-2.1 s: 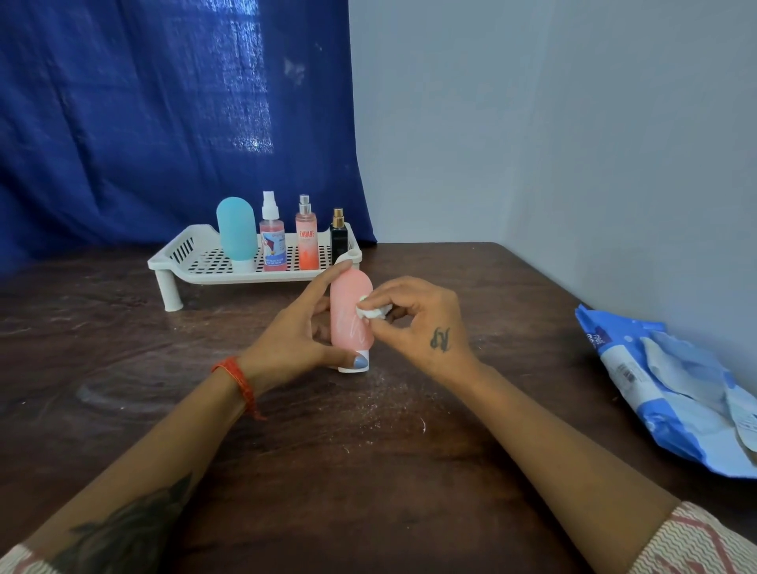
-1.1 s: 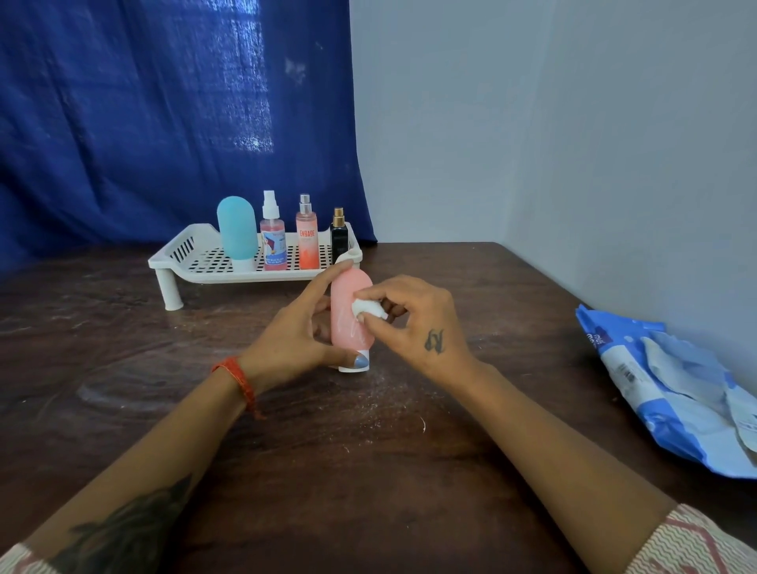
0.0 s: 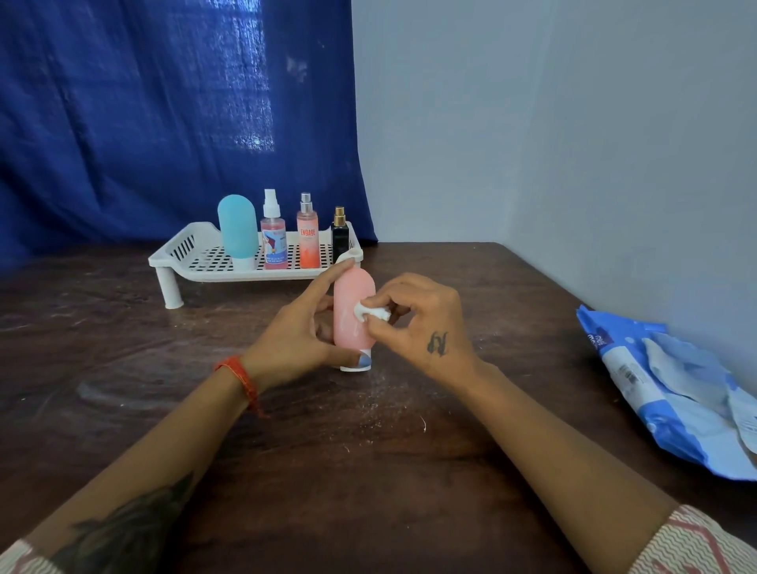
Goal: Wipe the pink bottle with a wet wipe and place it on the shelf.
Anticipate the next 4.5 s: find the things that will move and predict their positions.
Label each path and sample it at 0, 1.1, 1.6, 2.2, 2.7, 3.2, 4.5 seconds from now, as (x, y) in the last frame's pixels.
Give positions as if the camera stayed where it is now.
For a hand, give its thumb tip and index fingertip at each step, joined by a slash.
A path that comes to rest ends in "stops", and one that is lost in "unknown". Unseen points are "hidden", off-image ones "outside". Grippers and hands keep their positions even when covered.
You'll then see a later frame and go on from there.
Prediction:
white wet wipe: (371, 312) (354, 303) (353, 309) (355, 315) (360, 321) (358, 329) (377, 309)
right hand: (366, 315)/(364, 300) (352, 310)/(351, 292) (352, 318)/(348, 300) (353, 317)/(351, 302) (361, 322)/(356, 312) (355, 330)/(352, 318) (371, 312)/(372, 298)

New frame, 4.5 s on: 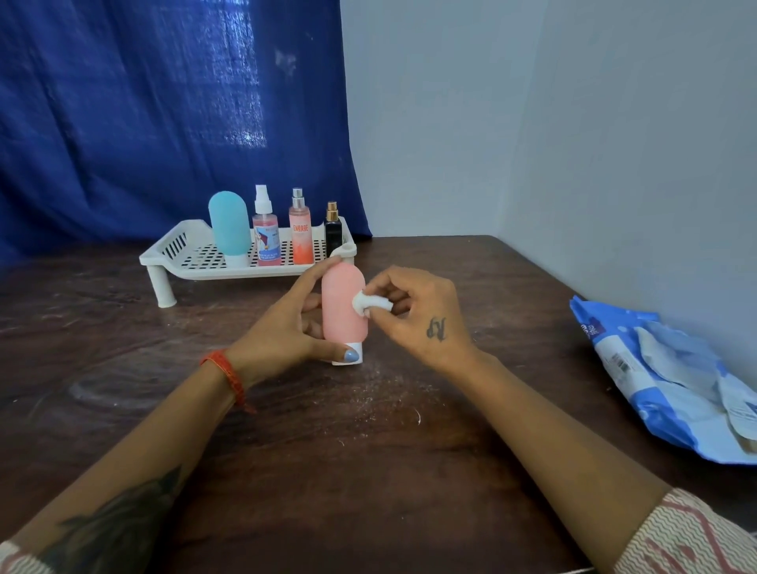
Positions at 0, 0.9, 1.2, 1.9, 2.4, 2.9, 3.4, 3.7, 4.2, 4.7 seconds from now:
pink bottle with white cap: (344, 312) (349, 314) (349, 315) (351, 314) (351, 313) (348, 317) (350, 318) (361, 316) (350, 315) (351, 312)
white wet wipe: (370, 303) (378, 324) (376, 309) (369, 291) (354, 336) (336, 301) (332, 299) (377, 263) (379, 316) (380, 302)
left hand: (357, 353)/(344, 252) (357, 355)/(349, 251) (358, 358)/(351, 251) (363, 356)/(349, 247) (364, 357)/(352, 253) (368, 358)/(357, 255) (365, 362)/(363, 258) (367, 360)/(361, 258) (361, 355)/(349, 255) (359, 351)/(347, 255)
right hand: (364, 306)/(365, 292) (368, 333)/(373, 325) (367, 317)/(366, 306) (365, 291)/(364, 275) (352, 336)/(344, 328) (344, 309)/(333, 298) (346, 297)/(340, 294) (382, 261)/(380, 253) (379, 306)/(384, 310) (384, 295)/(379, 284)

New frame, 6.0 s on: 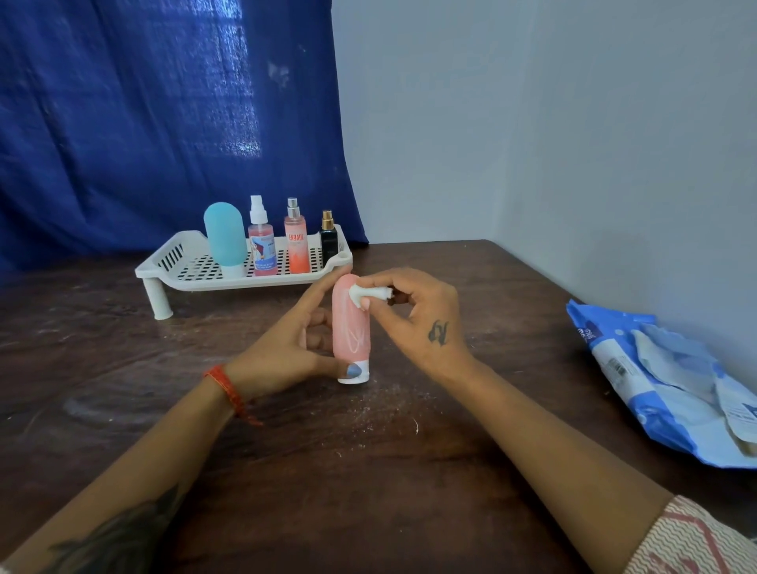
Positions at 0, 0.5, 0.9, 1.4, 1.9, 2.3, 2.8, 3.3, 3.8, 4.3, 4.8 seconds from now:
white wet wipe: (369, 293) (373, 290) (369, 290) (374, 293) (372, 298) (372, 296) (372, 302) (377, 307) (380, 310) stops
right hand: (362, 293)/(361, 273) (365, 289)/(365, 271) (364, 289)/(363, 273) (365, 293)/(368, 275) (365, 297)/(366, 283) (365, 294)/(366, 281) (364, 298)/(364, 287) (366, 303)/(368, 295) (367, 306)/(369, 300) (366, 309)/(370, 305) (367, 313)/(370, 307)

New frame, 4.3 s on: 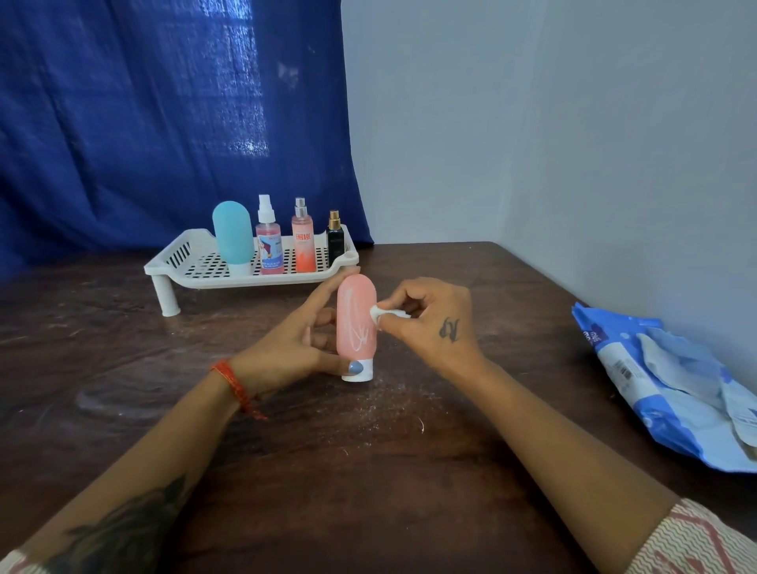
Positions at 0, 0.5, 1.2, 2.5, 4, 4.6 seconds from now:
white wet wipe: (387, 312) (389, 316) (381, 317) (387, 325) (372, 287) (352, 293)
right hand: (373, 308)/(377, 305) (373, 313)/(377, 306) (368, 314)/(372, 309) (372, 324)/(378, 321) (363, 289)/(366, 275) (350, 293)/(345, 276)

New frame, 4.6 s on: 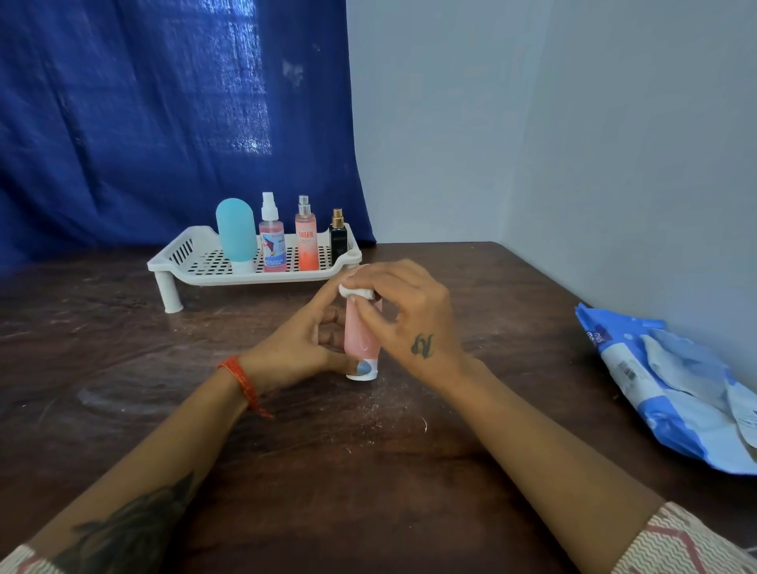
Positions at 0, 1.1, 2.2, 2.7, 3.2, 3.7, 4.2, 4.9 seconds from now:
white wet wipe: (356, 291) (367, 283) (366, 319) (368, 327) (368, 332) (373, 340) (362, 345) (355, 315)
right hand: (354, 291)/(349, 275) (362, 284)/(362, 264) (362, 319)/(356, 310) (364, 328)/(357, 321) (358, 335)/(357, 327) (362, 344)/(357, 338) (355, 350)/(348, 344) (360, 313)/(350, 296)

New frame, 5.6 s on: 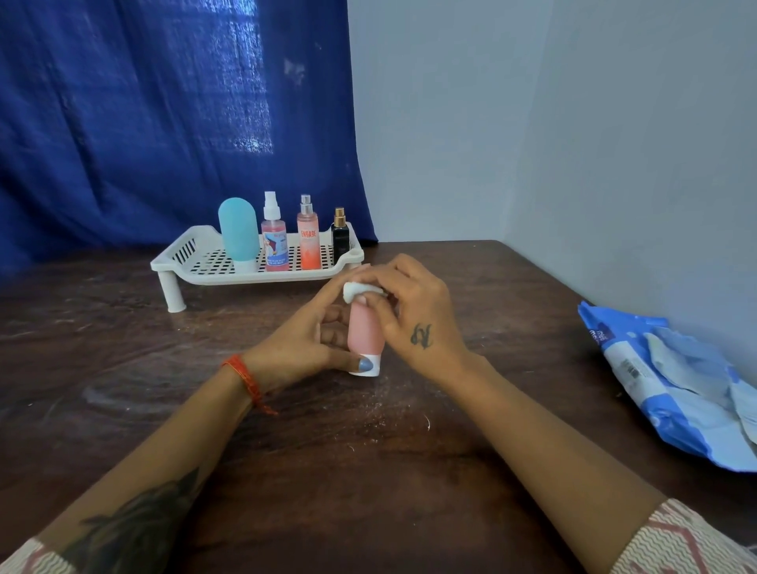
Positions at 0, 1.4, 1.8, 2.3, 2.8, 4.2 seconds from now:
pink bottle with white cap: (365, 324) (370, 324) (362, 322) (349, 302) (331, 296) (288, 244)
white wet wipe: (361, 290) (385, 268) (387, 316) (371, 331) (359, 314) (373, 317)
left hand: (372, 364)/(373, 270) (373, 364)/(371, 257) (370, 361)/(366, 258) (367, 342)/(340, 253) (352, 324)/(308, 266) (321, 270)/(248, 211)
right hand: (368, 288)/(361, 273) (393, 268)/(380, 257) (381, 314)/(384, 308) (372, 329)/(367, 322) (383, 311)/(358, 303) (355, 286)/(365, 277)

